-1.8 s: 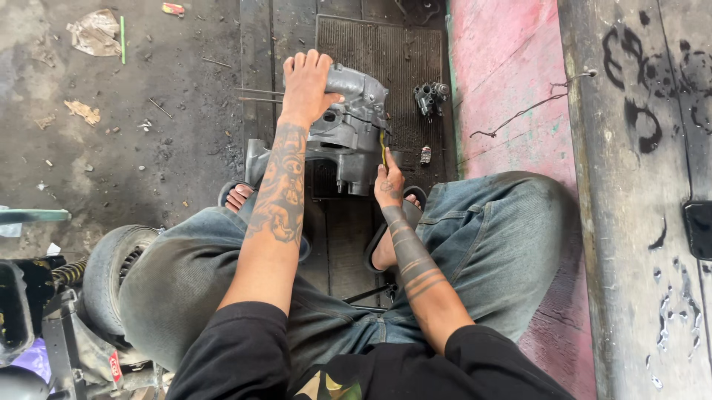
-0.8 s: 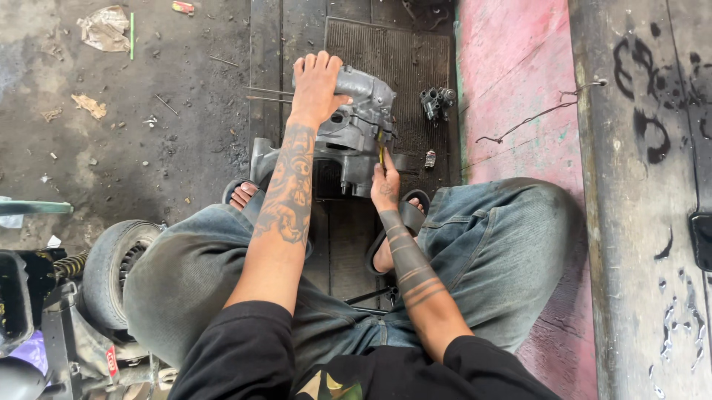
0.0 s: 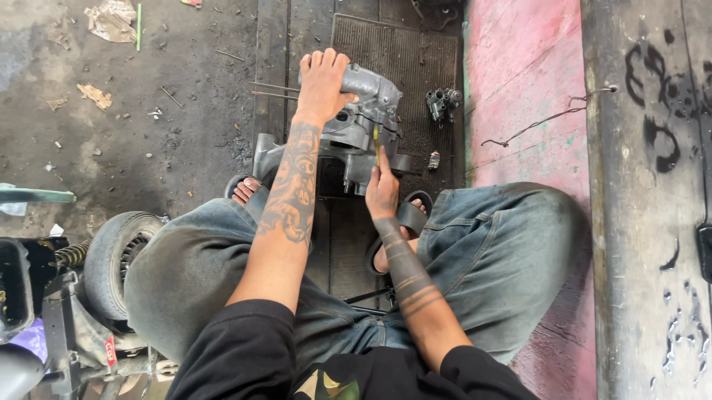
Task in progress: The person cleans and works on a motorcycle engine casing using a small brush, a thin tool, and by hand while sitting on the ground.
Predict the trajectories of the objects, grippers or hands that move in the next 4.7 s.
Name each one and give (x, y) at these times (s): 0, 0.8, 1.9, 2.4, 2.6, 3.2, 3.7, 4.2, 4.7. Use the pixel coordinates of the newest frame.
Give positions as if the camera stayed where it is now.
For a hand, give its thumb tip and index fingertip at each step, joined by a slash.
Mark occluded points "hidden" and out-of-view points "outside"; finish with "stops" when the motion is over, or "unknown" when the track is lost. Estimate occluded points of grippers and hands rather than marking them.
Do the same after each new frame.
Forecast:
small yellow-handled wire brush: (377, 142) (377, 144) (389, 155) (395, 140) (391, 137) (386, 138) (390, 133) (386, 139) (384, 135)
right hand: (377, 167)/(383, 146) (376, 163)/(381, 142) (385, 167)/(393, 151) (393, 152)/(400, 138) (388, 148)/(390, 131) (377, 146)/(380, 131) (384, 140)/(390, 130) (380, 146)/(387, 135) (379, 157)/(390, 136)

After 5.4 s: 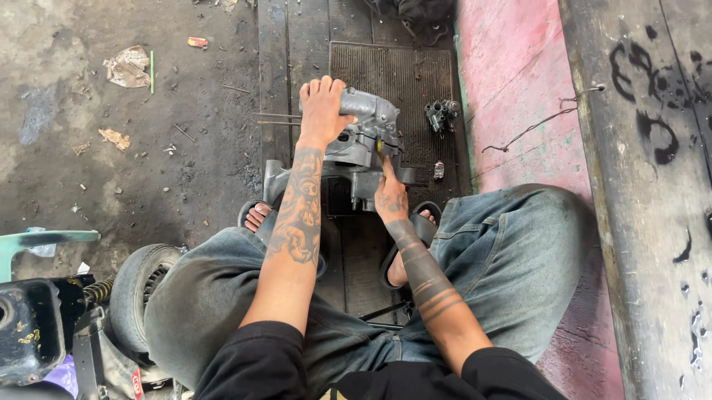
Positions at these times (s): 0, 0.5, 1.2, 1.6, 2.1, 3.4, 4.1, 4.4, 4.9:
small yellow-handled wire brush: (380, 148) (399, 117) (395, 123) (395, 122) (398, 128) (398, 114) stops
right hand: (386, 178)/(387, 155) (407, 138)/(405, 116) (400, 145)/(397, 120) (401, 140)/(399, 116) (401, 144)/(399, 120) (403, 134)/(403, 113) (402, 123)/(401, 103) (401, 128)/(400, 107) (407, 125)/(404, 105)

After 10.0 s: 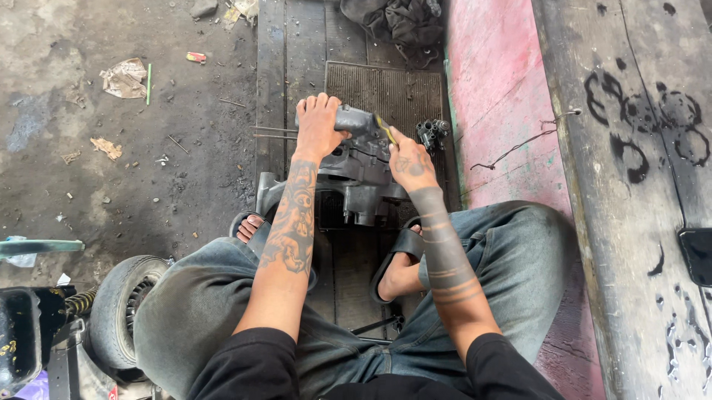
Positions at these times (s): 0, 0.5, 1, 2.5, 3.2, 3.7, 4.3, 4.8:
small yellow-handled wire brush: (386, 131) (389, 135) (387, 127) (388, 129) (388, 134) (394, 138) (395, 144) (388, 144)
right hand: (395, 145)/(391, 128) (398, 150)/(395, 131) (395, 143)/(391, 126) (394, 146)/(393, 126) (396, 155)/(397, 134) (394, 157)/(396, 140) (397, 161)/(399, 142) (385, 164)/(393, 144)

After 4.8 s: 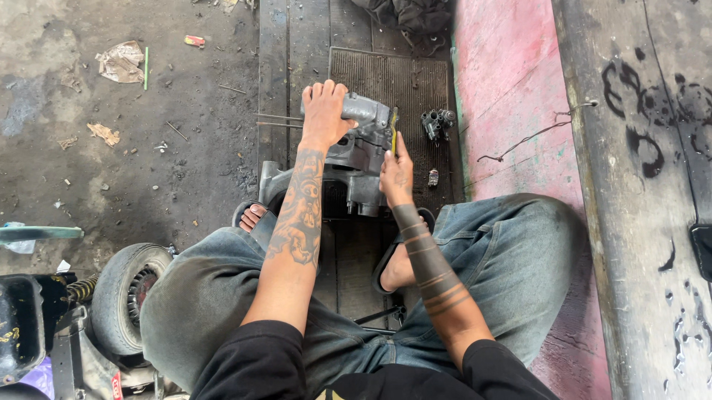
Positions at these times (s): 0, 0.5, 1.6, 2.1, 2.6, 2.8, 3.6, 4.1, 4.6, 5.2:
small yellow-handled wire brush: (394, 133) (382, 148) (394, 174) (391, 183) (392, 190) (395, 182) (392, 190) (378, 177) (375, 181) (368, 202)
right hand: (391, 154)/(399, 133) (373, 168)/(388, 145) (395, 189)/(399, 172) (390, 199)/(396, 182) (389, 204)/(397, 188) (393, 191)/(397, 178) (401, 204)/(399, 191) (389, 176)/(386, 177) (381, 183)/(390, 182) (375, 201)/(382, 202)

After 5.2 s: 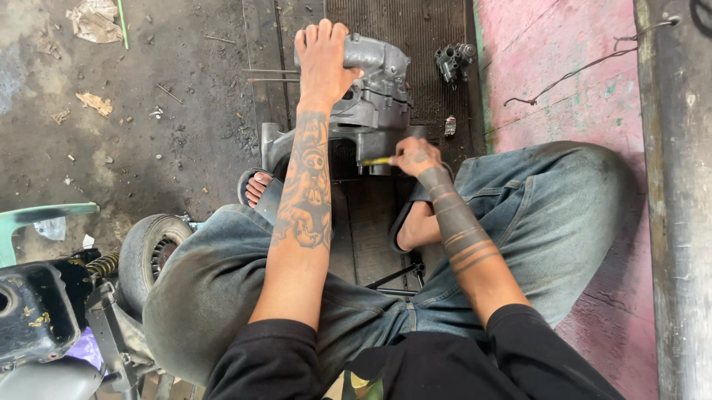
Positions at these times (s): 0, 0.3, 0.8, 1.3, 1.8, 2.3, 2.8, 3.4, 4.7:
small yellow-handled wire brush: (379, 161) (381, 149) (400, 160) (413, 146) (396, 176) (414, 144) (412, 148) (413, 150) (403, 124)
right hand: (387, 160)/(395, 160) (388, 150)/(399, 150) (409, 159)/(417, 161) (424, 153)/(427, 163) (415, 158)/(411, 171) (410, 158)/(402, 164) (410, 156)/(401, 163) (416, 162)/(413, 159) (407, 128)/(399, 139)

